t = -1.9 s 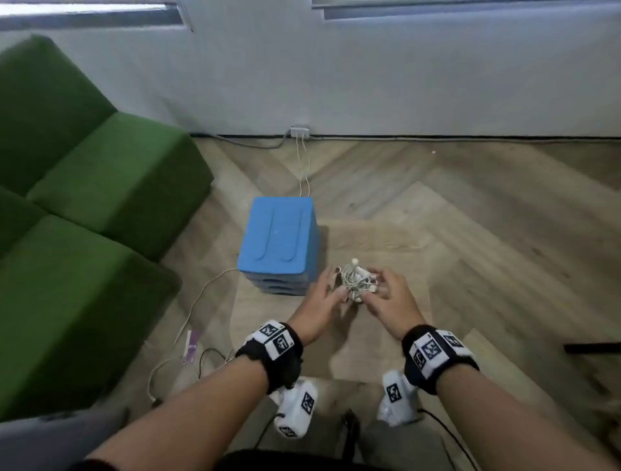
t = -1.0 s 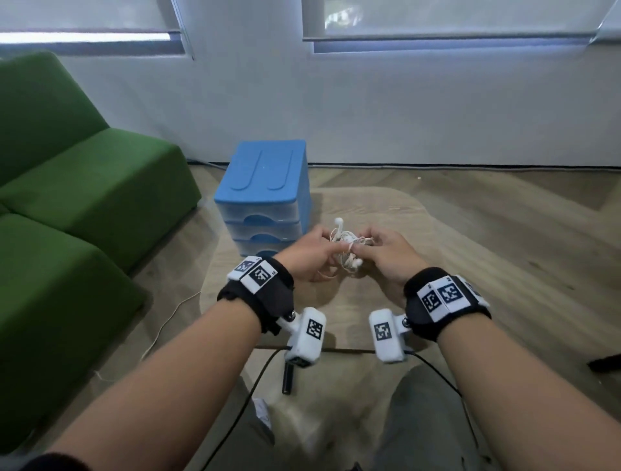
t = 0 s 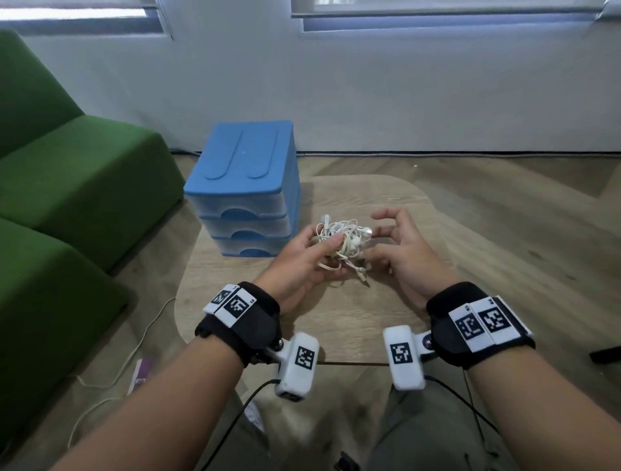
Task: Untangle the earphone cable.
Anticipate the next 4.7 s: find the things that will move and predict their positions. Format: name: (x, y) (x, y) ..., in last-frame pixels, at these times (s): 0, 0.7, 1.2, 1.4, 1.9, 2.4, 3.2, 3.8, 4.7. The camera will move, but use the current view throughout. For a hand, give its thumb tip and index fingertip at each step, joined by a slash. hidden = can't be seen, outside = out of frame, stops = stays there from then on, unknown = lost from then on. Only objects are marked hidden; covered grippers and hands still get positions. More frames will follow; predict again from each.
tangled white earphones: (343, 243) (343, 240) (354, 246) (353, 244) (340, 246) (336, 243) (320, 244) (324, 253) (324, 252)
left hand: (342, 236)/(343, 234) (337, 229)/(339, 239) (367, 252)/(360, 227) (360, 252)/(355, 232) (332, 239)/(344, 228) (337, 243)/(342, 232) (312, 229)/(310, 230) (313, 227)/(325, 223) (321, 224)/(329, 221)
right hand: (363, 256)/(371, 218) (362, 259)/(357, 258) (375, 263)/(368, 259) (371, 261)/(371, 258) (361, 228)/(349, 217) (354, 218)/(360, 208) (345, 250)/(348, 257) (346, 228)/(335, 230) (338, 236)/(336, 233)

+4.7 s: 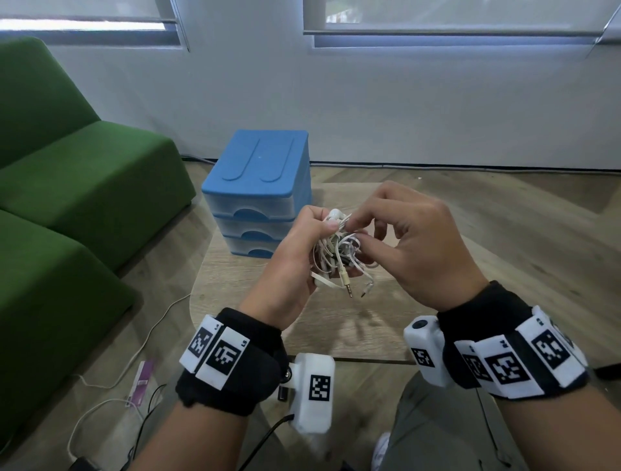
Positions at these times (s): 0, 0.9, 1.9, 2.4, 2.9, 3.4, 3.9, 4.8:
tangled white earphones: (339, 251) (337, 248) (336, 250) (333, 249) (335, 251) (337, 244) (344, 240) (346, 231)
left hand: (337, 224)/(344, 222) (336, 240)/(321, 235) (341, 257)/(326, 235) (328, 253)/(326, 232) (336, 250)/(339, 224) (354, 260)/(340, 218) (347, 249)/(339, 219) (350, 244)/(329, 231)
right hand: (352, 236)/(352, 232) (389, 203)/(391, 204) (376, 207)/(393, 199) (403, 203)/(405, 172) (371, 225)/(364, 228) (363, 257)/(364, 259) (366, 260)/(372, 261) (364, 246)/(365, 242)

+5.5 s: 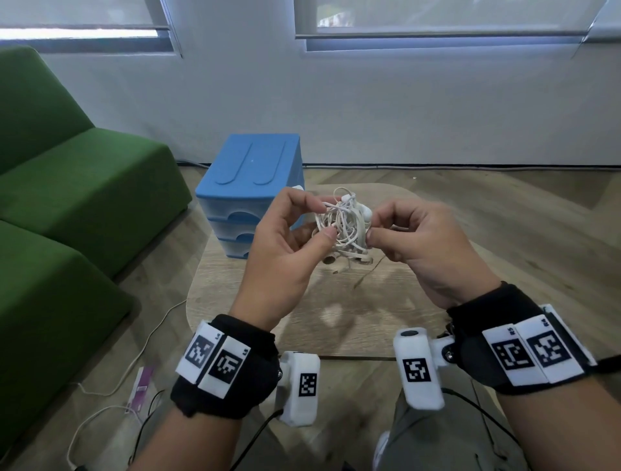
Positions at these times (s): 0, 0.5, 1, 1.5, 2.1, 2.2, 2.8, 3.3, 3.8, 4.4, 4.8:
tangled white earphones: (344, 225) (340, 225) (342, 226) (343, 220) (345, 237) (350, 240) (334, 239) (337, 242) (341, 241) (341, 240) (334, 237)
left hand: (330, 232)/(319, 218) (336, 235)/(320, 219) (334, 235)/(320, 215) (339, 230)/(323, 226) (330, 222)/(330, 232) (335, 222)/(334, 233) (333, 205)/(334, 212) (328, 227)/(335, 229) (350, 241)/(349, 232) (338, 241)/(342, 234) (327, 225)/(333, 228)
right hand: (362, 241)/(371, 232) (353, 238)/(358, 236) (361, 232)/(360, 231) (354, 232)/(353, 230) (378, 189)/(364, 188) (359, 199)/(349, 198) (334, 215)/(343, 218) (376, 195)/(380, 202) (376, 177)/(385, 189) (396, 161)/(383, 168) (388, 183)/(389, 197)

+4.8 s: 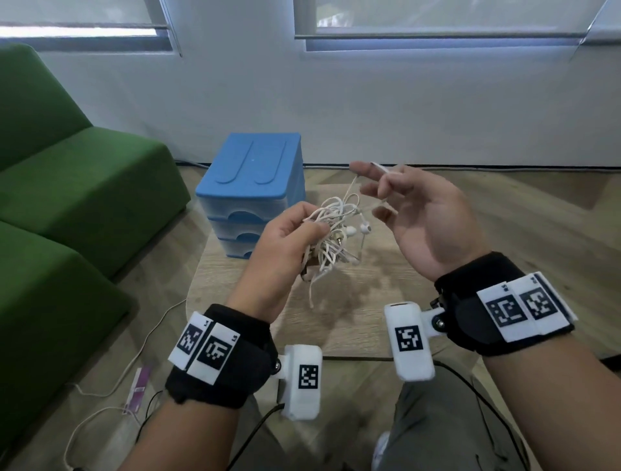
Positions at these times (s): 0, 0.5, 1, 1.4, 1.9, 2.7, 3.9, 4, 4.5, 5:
tangled white earphones: (335, 236) (336, 244) (332, 240) (330, 244) (333, 252) (339, 253) (341, 250) (345, 239) (358, 253) (338, 247)
left hand: (329, 224)/(334, 227) (332, 237)/(332, 246) (330, 231)/(332, 235) (323, 232)/(321, 236) (327, 232)/(333, 238) (333, 240)/(335, 239) (311, 232)/(331, 210) (322, 252)/(336, 203) (360, 243)/(356, 236) (337, 238)/(325, 229)
right hand: (389, 182)/(390, 197) (371, 175)/(368, 184) (377, 174)/(369, 178) (361, 218)/(379, 197) (356, 236)/(377, 202) (357, 205)/(372, 197) (352, 232)/(350, 234) (357, 223)/(357, 224) (365, 223)/(365, 217) (368, 202)/(371, 204)

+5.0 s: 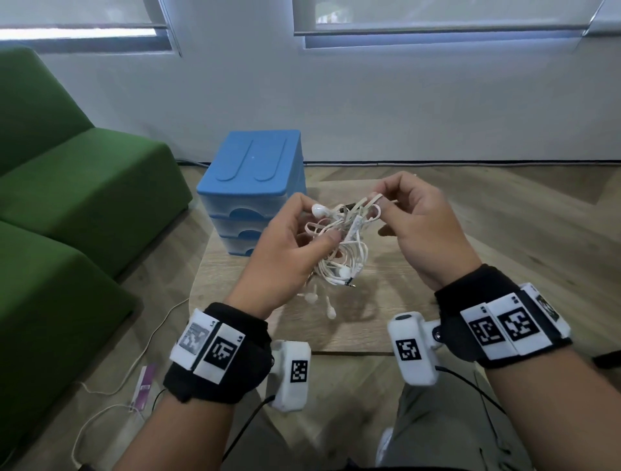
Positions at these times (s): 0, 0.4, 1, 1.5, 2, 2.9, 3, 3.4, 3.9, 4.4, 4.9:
tangled white earphones: (340, 243) (335, 249) (320, 255) (319, 251) (318, 248) (319, 242) (320, 241) (319, 241) (327, 242) (331, 248) (331, 248)
left hand: (338, 234)/(326, 225) (332, 235)/(347, 211) (326, 232)/(328, 211) (313, 227)/(323, 214) (312, 224)/(319, 214) (323, 219)/(314, 217) (322, 217)/(316, 217) (320, 225)/(321, 213) (322, 224)/(324, 208) (334, 233)/(338, 215) (331, 231)/(331, 213)
right hand: (369, 198)/(372, 199) (384, 188)/(396, 202) (396, 197)/(401, 198) (341, 220)/(351, 234) (326, 232)/(331, 238) (337, 229)/(343, 237) (338, 225)/(345, 237) (326, 236)/(335, 245) (354, 198)/(348, 213) (350, 210)/(354, 219) (351, 203)/(353, 214)

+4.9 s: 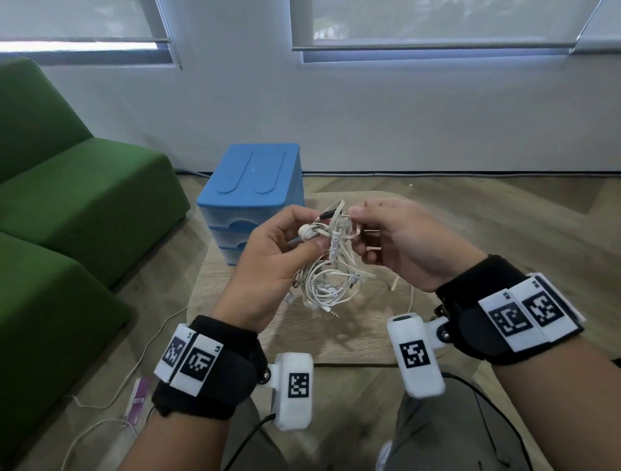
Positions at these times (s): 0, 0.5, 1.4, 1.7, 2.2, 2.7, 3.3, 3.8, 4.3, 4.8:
tangled white earphones: (329, 260) (331, 260) (328, 269) (324, 266) (313, 260) (312, 262) (312, 268) (300, 265) (302, 257) (315, 253)
left hand: (329, 244)/(329, 226) (328, 241)/(327, 225) (330, 254)/(329, 244) (326, 247)/(326, 237) (315, 241)/(315, 236) (319, 234)/(315, 228) (323, 245)/(328, 235) (302, 236)/(311, 230) (301, 223)/(309, 224) (311, 228)/(321, 220)
right hand: (348, 216)/(350, 226) (355, 226)/(353, 210) (367, 209)/(369, 210) (377, 186)/(380, 189) (382, 178)/(393, 182) (374, 207)/(383, 218) (384, 183)/(384, 191) (407, 181)/(404, 188) (373, 225)/(371, 225) (334, 258)/(324, 242)

